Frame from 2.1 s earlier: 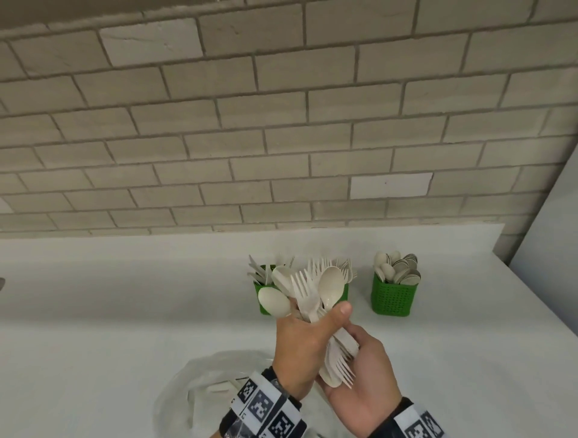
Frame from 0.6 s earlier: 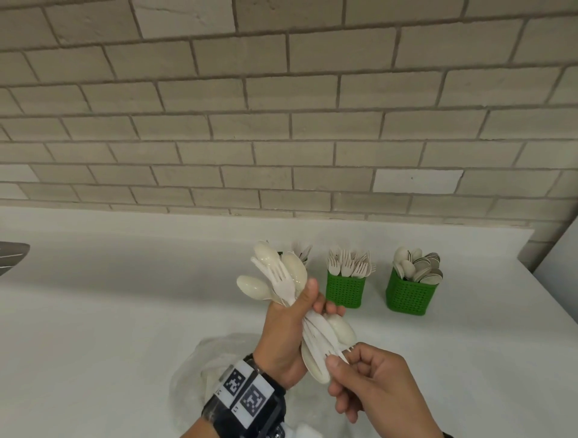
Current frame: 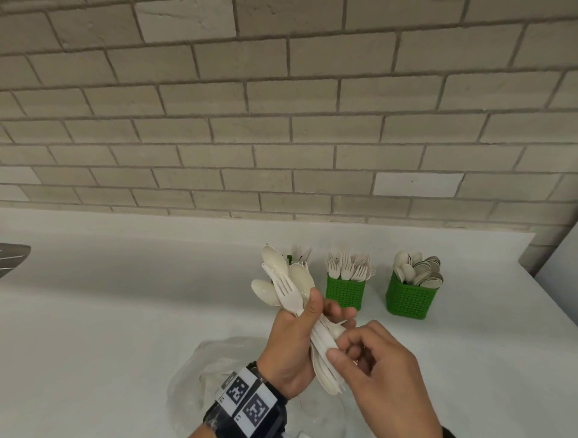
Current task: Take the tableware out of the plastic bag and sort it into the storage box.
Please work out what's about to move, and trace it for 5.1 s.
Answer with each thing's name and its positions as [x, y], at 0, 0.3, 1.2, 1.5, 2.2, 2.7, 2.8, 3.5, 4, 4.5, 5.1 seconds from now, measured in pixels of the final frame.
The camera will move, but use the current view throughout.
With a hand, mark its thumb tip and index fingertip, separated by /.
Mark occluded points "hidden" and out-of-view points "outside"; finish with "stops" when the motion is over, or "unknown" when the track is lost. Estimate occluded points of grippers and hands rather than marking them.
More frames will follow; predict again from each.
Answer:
bunch of white plastic cutlery: [303, 316] [296, 321] [331, 344] [297, 324] [281, 317] [330, 330] [327, 331] [292, 303] [272, 305] [309, 317] [346, 322]
left hand: [318, 289]/[335, 311] [303, 283]/[307, 306] [364, 333]/[356, 341] [315, 291]/[316, 309] [302, 294]/[312, 309] [361, 333]/[363, 344] [354, 324]/[356, 329] [307, 282]/[312, 297] [297, 288]/[299, 308] [346, 321]/[340, 330] [396, 334]/[370, 315]
right hand: [325, 360]/[335, 354] [331, 377]/[340, 377] [336, 278]/[324, 283] [352, 319]/[351, 307] [394, 372]/[395, 375] [351, 286]/[362, 298] [343, 280]/[350, 295] [334, 380]/[328, 377] [389, 340]/[384, 339] [341, 287]/[334, 263] [364, 315]/[335, 308]

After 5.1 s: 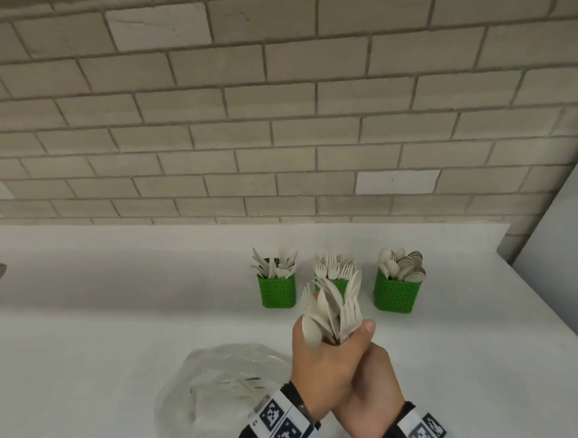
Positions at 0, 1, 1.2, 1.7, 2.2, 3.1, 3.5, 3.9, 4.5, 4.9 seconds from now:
bunch of white plastic cutlery: [331, 321] [325, 321] [325, 318] [314, 310] [298, 323] [244, 322] [242, 317] [256, 315] [295, 314] [300, 305]
white plastic knife: hidden hidden hidden [344, 316] [334, 297] [280, 252] [274, 263] hidden hidden hidden
pair of white plastic forks: hidden hidden hidden hidden hidden hidden hidden [284, 312] [376, 289] [357, 276]
left hand: [379, 329]/[354, 312] [322, 334]/[327, 324] [312, 342]/[320, 327] [323, 326]/[298, 314] [328, 342]/[310, 341] [265, 330]/[268, 318] [259, 325]/[268, 330] [279, 318]/[289, 320] [321, 315]/[321, 319] [327, 305]/[330, 308]
right hand: [349, 313]/[321, 308] [355, 333]/[351, 319] [345, 337]/[345, 280] [331, 334]/[333, 318] [364, 263]/[364, 268] [278, 234]/[282, 238] [275, 257]/[276, 258] [287, 293]/[288, 306] [374, 274]/[375, 267] [333, 274]/[333, 282]

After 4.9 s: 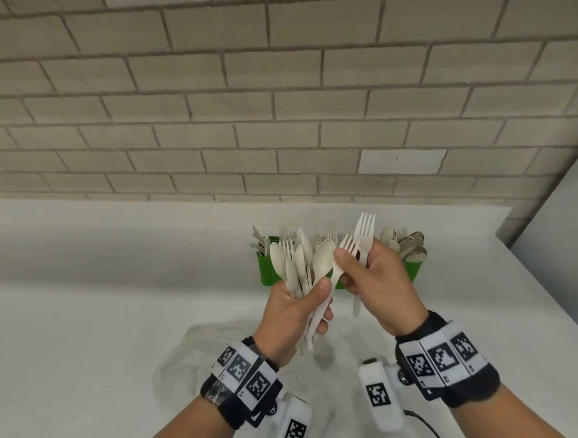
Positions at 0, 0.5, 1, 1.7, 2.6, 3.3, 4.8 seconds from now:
bunch of white plastic cutlery: [302, 280] [286, 273] [257, 263] [257, 255] [264, 252] [260, 254] [298, 261]
pair of white plastic forks: [361, 253] [388, 255] [354, 194] [338, 207] [343, 221] [333, 241] hidden
left hand: [330, 281]/[332, 284] [308, 269]/[309, 284] [276, 260]/[279, 266] [275, 255]/[277, 261] [282, 250]/[282, 256] [279, 254]/[280, 259] [321, 263]/[326, 273]
right hand: [336, 250]/[336, 259] [368, 234]/[368, 236] [350, 201]/[350, 190] [336, 216]/[329, 201] [327, 232]/[335, 225] [328, 234]/[327, 236] [339, 216]/[337, 209]

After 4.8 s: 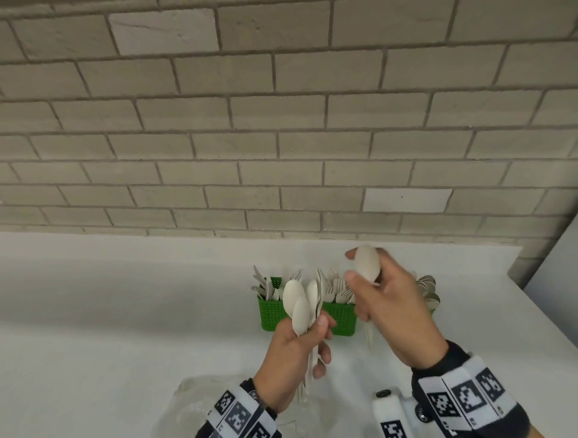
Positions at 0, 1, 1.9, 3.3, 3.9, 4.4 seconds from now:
bunch of white plastic cutlery: [304, 316] [313, 316] [306, 318] [310, 302] [306, 298] [319, 300]
stack of white plastic spoons: [368, 280] [352, 302] [383, 280] [336, 315] [358, 310] [350, 312]
left hand: [330, 321]/[335, 330] [333, 319]/[332, 327] [325, 318]/[319, 335] [320, 327]/[329, 306] [339, 328]/[319, 312] [334, 348]/[337, 314]
right hand: [349, 269]/[347, 261] [322, 301]/[332, 315] [367, 267]/[356, 261] [297, 321]/[307, 307] [338, 297]/[336, 297] [305, 320]/[322, 304]

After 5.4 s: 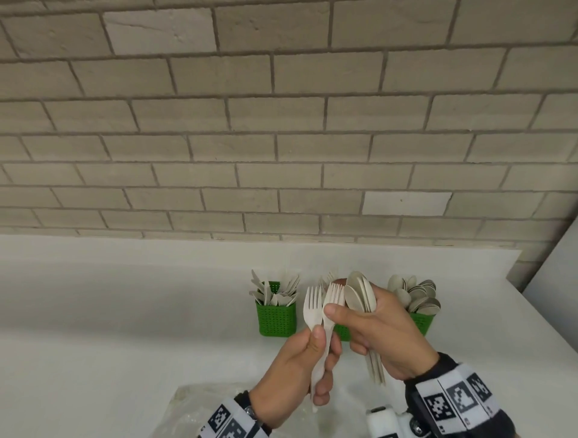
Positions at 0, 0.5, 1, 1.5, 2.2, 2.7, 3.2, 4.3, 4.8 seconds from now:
bunch of white plastic cutlery: [322, 330] [325, 338] [327, 345] [334, 357] [342, 348] [351, 330] [336, 277] [344, 293] hidden
stack of white plastic spoons: [367, 312] [365, 316] [371, 317] [364, 324] [381, 337] [384, 327] [424, 326] [429, 371] [416, 360]
left hand: [324, 323]/[339, 350] [331, 334]/[339, 359] [326, 330]/[351, 343] [338, 344]/[358, 371] [347, 352]/[353, 381] [354, 347]/[353, 347] [342, 279]/[330, 291] [354, 304]/[349, 283] [366, 302]/[370, 276]
right hand: [326, 308]/[328, 300] [331, 307]/[332, 310] [336, 305]/[336, 308] [333, 314]/[340, 326] [351, 335]/[342, 327] [346, 332]/[347, 317] [396, 307]/[402, 312] [397, 347]/[407, 358] [387, 338]/[391, 348]

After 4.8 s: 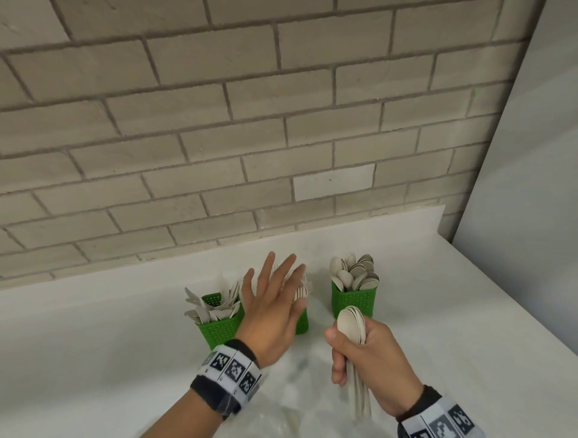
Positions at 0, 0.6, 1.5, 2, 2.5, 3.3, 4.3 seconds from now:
stack of white plastic spoons: [355, 348] [315, 384] [321, 330] [360, 254] [342, 272] hidden hidden
clear plastic bag: [266, 424] [266, 424] [266, 424] [266, 424] [266, 424] [266, 424] outside
left hand: [303, 297]/[305, 268] [313, 362]/[318, 362] [327, 315]/[328, 292] [243, 323]/[250, 314] [249, 328]/[254, 319] [206, 332]/[217, 323] outside
right hand: [323, 334]/[332, 340] [287, 392]/[284, 390] [311, 335]/[308, 322] [352, 253]/[359, 249] [340, 276]/[350, 270] [327, 272]/[334, 256] outside

